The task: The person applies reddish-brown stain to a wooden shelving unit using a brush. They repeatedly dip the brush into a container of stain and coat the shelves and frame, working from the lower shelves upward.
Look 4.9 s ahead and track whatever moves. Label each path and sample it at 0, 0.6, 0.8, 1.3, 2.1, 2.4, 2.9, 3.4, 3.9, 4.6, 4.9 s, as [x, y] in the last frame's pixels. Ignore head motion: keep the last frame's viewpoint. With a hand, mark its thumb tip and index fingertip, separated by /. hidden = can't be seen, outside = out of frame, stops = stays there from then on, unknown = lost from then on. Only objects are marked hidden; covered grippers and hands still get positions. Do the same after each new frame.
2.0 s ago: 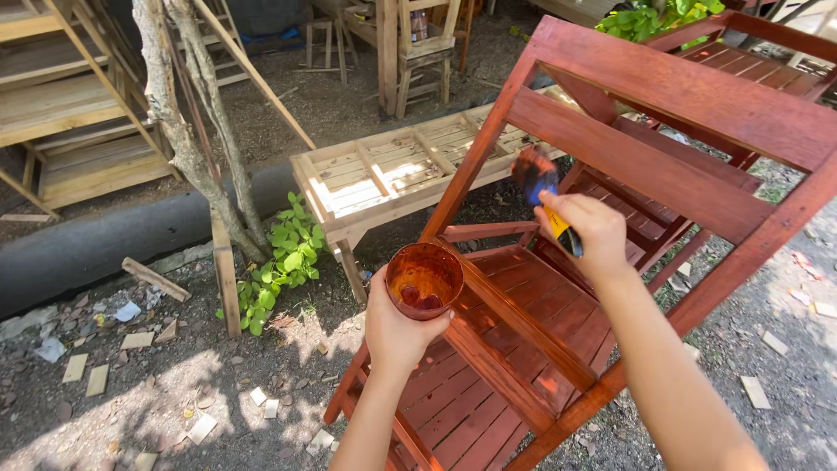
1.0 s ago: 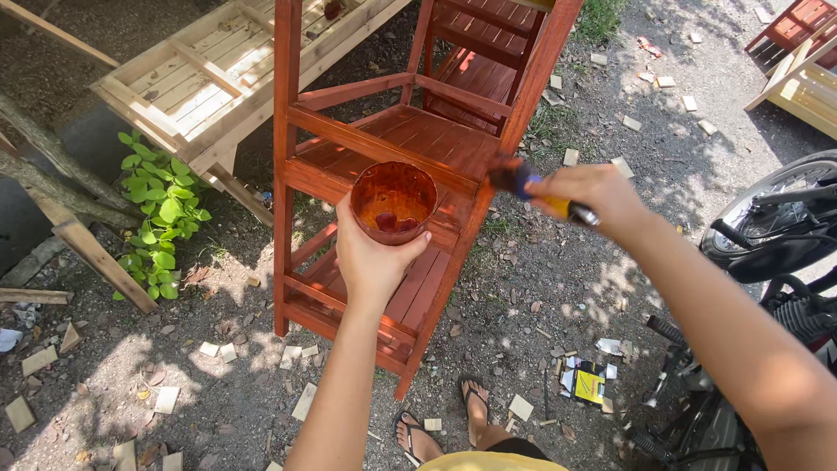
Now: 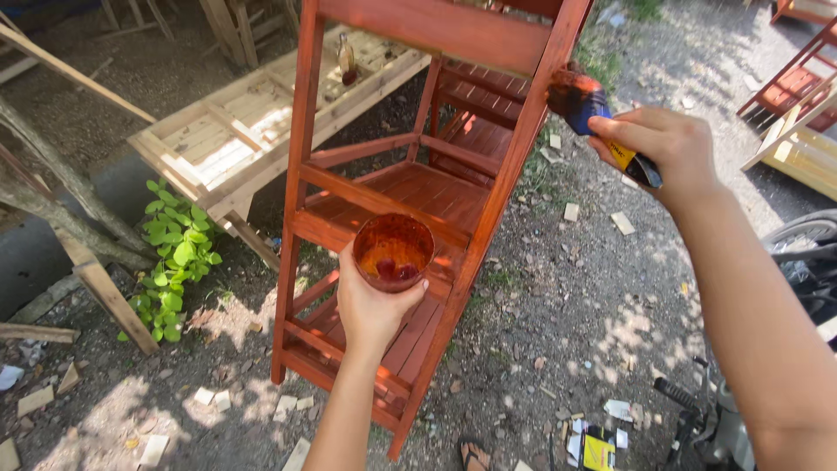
red plastic cup of stain: [394, 251] [424, 211] [420, 217] [443, 199] [425, 207] [359, 257] [328, 302] [332, 308] [356, 301] [324, 312] [304, 329]
paintbrush with blue, yellow and black handle: [604, 131] [560, 145] [524, 243] [618, 55] [634, 112] [519, 279] [461, 284] [468, 282] [480, 282] [474, 293] [429, 313]
left hand: [424, 281]/[368, 238] [458, 243]/[398, 195] [453, 251]/[392, 204] [474, 233]/[413, 184] [457, 244]/[389, 195] [398, 283]/[329, 248] [367, 322]/[304, 292] [368, 330]/[304, 296] [388, 325]/[324, 285] [362, 332]/[296, 303] [343, 346]/[274, 320]
right hand: [594, 143]/[595, 130] [554, 158]/[555, 144] [522, 255]/[515, 242] [605, 67]/[615, 46] [625, 122]/[637, 103] [515, 288]/[519, 269] [456, 277]/[460, 277] [466, 267]/[470, 274] [483, 263]/[485, 280] [471, 280]/[476, 288] [429, 319]/[419, 307]

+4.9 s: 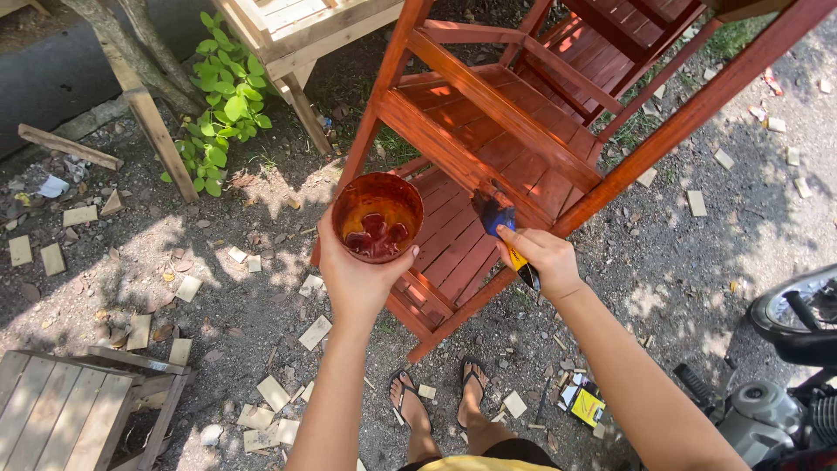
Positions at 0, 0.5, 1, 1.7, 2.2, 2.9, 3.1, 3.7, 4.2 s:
red plastic cup of stain: [378, 217] [368, 215] [358, 216] [402, 212] [453, 250] [462, 296] [468, 298] [438, 308] [392, 318]
paintbrush with blue, yellow and black handle: [507, 238] [397, 132] [421, 168] [558, 280] [538, 262] [587, 277] [499, 331] [535, 313] [506, 322]
left hand: [416, 248]/[347, 198] [399, 239]/[331, 197] [393, 241]/[328, 201] [440, 241]/[378, 192] [490, 285]/[430, 233] [502, 327]/[435, 282] [504, 327]/[445, 280] [477, 338]/[412, 296] [422, 350]/[365, 301]
right hand: [503, 245]/[500, 228] [393, 139]/[386, 124] [422, 180]/[406, 169] [553, 293]/[550, 273] [533, 268]/[535, 255] [582, 285]/[578, 274] [505, 340]/[491, 331] [540, 321]/[524, 309] [517, 335]/[493, 324]

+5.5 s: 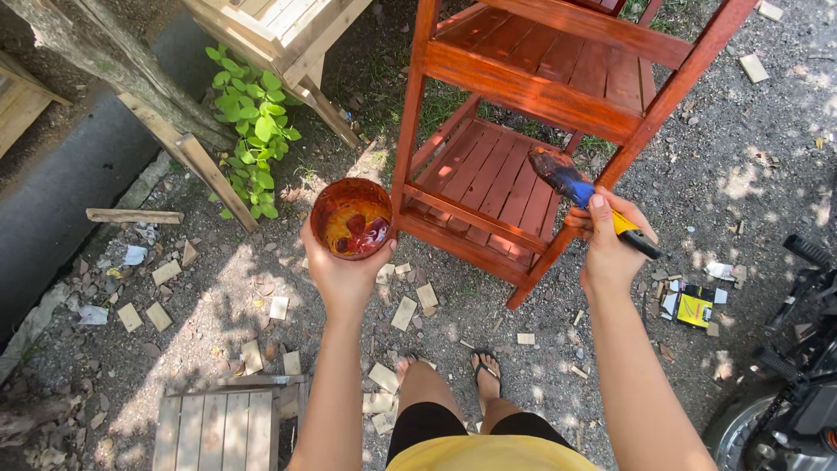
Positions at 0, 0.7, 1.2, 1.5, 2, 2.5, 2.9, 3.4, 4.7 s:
red plastic cup of stain: [353, 218] [324, 154] [319, 133] [322, 140] [336, 126] [325, 154] [333, 169] [342, 179] outside
paintbrush with blue, yellow and black handle: [594, 204] [409, 214] [468, 27] [442, 141] [468, 86] [426, 198] [416, 245] [407, 244] outside
left hand: [395, 241]/[329, 209] [345, 180]/[303, 135] [340, 160]/[301, 113] [341, 168]/[303, 120] [354, 156]/[315, 105] [347, 181]/[305, 136] [353, 196]/[313, 152] [357, 206]/[320, 163] [391, 37]/outside
right hand: [597, 197]/[598, 190] [416, 223]/[398, 214] [468, 47]/[455, 34] [446, 162]/[432, 145] [476, 105]/[458, 90] [434, 210]/[419, 199] [421, 252]/[405, 245] [409, 249]/[395, 242] outside

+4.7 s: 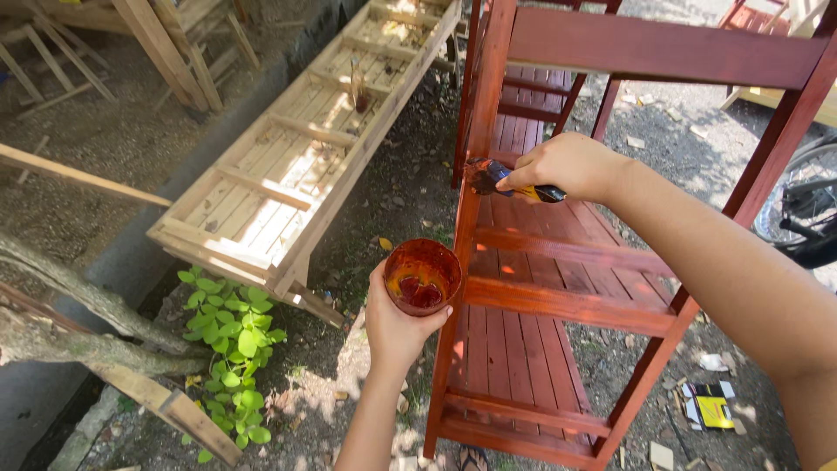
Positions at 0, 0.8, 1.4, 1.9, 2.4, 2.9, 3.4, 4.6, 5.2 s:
red plastic cup of stain: [422, 276] [422, 200] [422, 242] [467, 323] outside outside outside [772, 226] [746, 215]
paintbrush with blue, yellow and black handle: [514, 183] [536, 76] [500, 246] [650, 243] outside outside outside [782, 203] [747, 189]
left hand: [448, 306]/[394, 259] [456, 235]/[390, 182] [455, 278]/[391, 223] [492, 372]/[431, 301] outside/[637, 435] outside outside [800, 248]/[728, 222] [768, 232]/[706, 218]
right hand: [533, 192]/[502, 186] [530, 93]/[524, 72] [503, 257]/[478, 247] [641, 235]/[637, 232] outside/[665, 459] outside outside outside/[757, 210] [805, 244]/[722, 197]

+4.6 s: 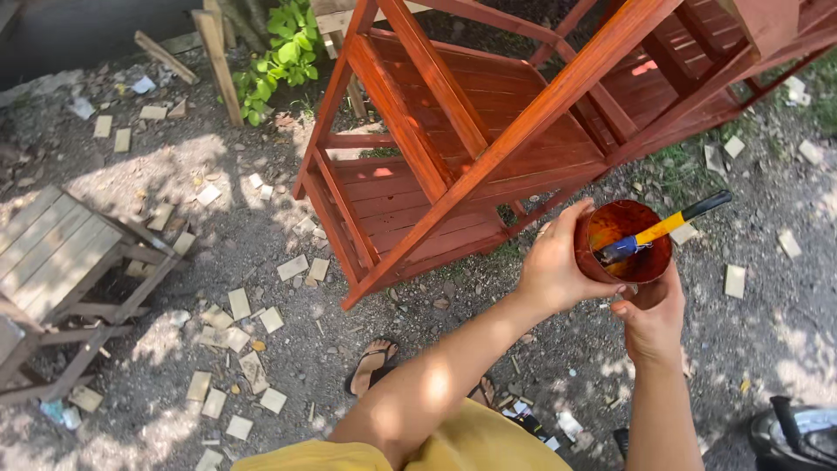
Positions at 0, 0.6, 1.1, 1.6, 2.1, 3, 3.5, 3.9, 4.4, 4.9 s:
red plastic cup of stain: [623, 243] [613, 212] [600, 156] [605, 110] [585, 121] [557, 126] [526, 124] [444, 170] [275, 304] [112, 362]
paintbrush with blue, yellow and black handle: [658, 230] [641, 186] [625, 133] [621, 85] [597, 92] [568, 98] [536, 91] [444, 135] [273, 274] [83, 331]
red-stained wooden shelving unit: [477, 118] [477, 118] [477, 118] [477, 118] [556, 42] [560, 22] [543, 32] [517, 45] [418, 102] [351, 138]
left hand: [622, 289]/[589, 201] [619, 254]/[571, 175] [613, 194]/[568, 135] [635, 138]/[577, 92] [609, 148]/[547, 107] [586, 154]/[515, 107] [562, 146]/[484, 112] [485, 176]/[395, 163] [329, 302]/[222, 309] [181, 343]/[47, 396]
right hand: [614, 306]/[645, 235] [614, 271]/[625, 188] [622, 216]/[613, 139] [698, 13]/outside outside outside outside outside [133, 80]/outside [45, 247]/outside

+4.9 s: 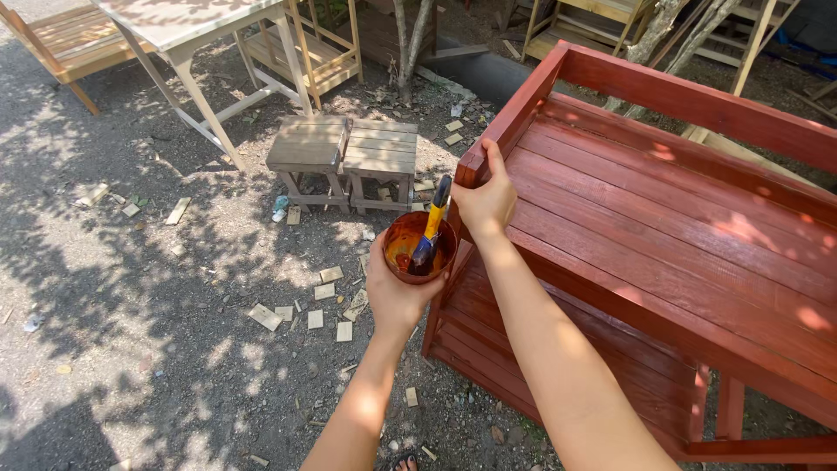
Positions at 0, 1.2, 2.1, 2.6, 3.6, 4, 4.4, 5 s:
red plastic cup of stain: [420, 247] [519, 324] [572, 269] [605, 197] [636, 120] [634, 104] [634, 95] [637, 107]
paintbrush with blue, yellow and black handle: [432, 225] [536, 304] [593, 253] [624, 180] [653, 106] [649, 91] [651, 82] [655, 95]
red-stained wooden shelving unit: [621, 288] [636, 303] [636, 303] [666, 227] [659, 190] [652, 178] [648, 172] [649, 163]
left hand: [445, 274]/[392, 231] [548, 353]/[499, 299] [594, 303]/[557, 241] [627, 223]/[588, 172] [653, 142]/[622, 105] [649, 123]/[622, 91] [647, 115]/[624, 81] [649, 128]/[625, 93]
right hand: [454, 182]/[491, 136] [616, 344]/[608, 342] [648, 241]/[646, 254] [670, 179]/[699, 160] [685, 114]/[688, 96] [685, 116]/[688, 90] [677, 121]/[690, 85] [684, 138]/[696, 106]

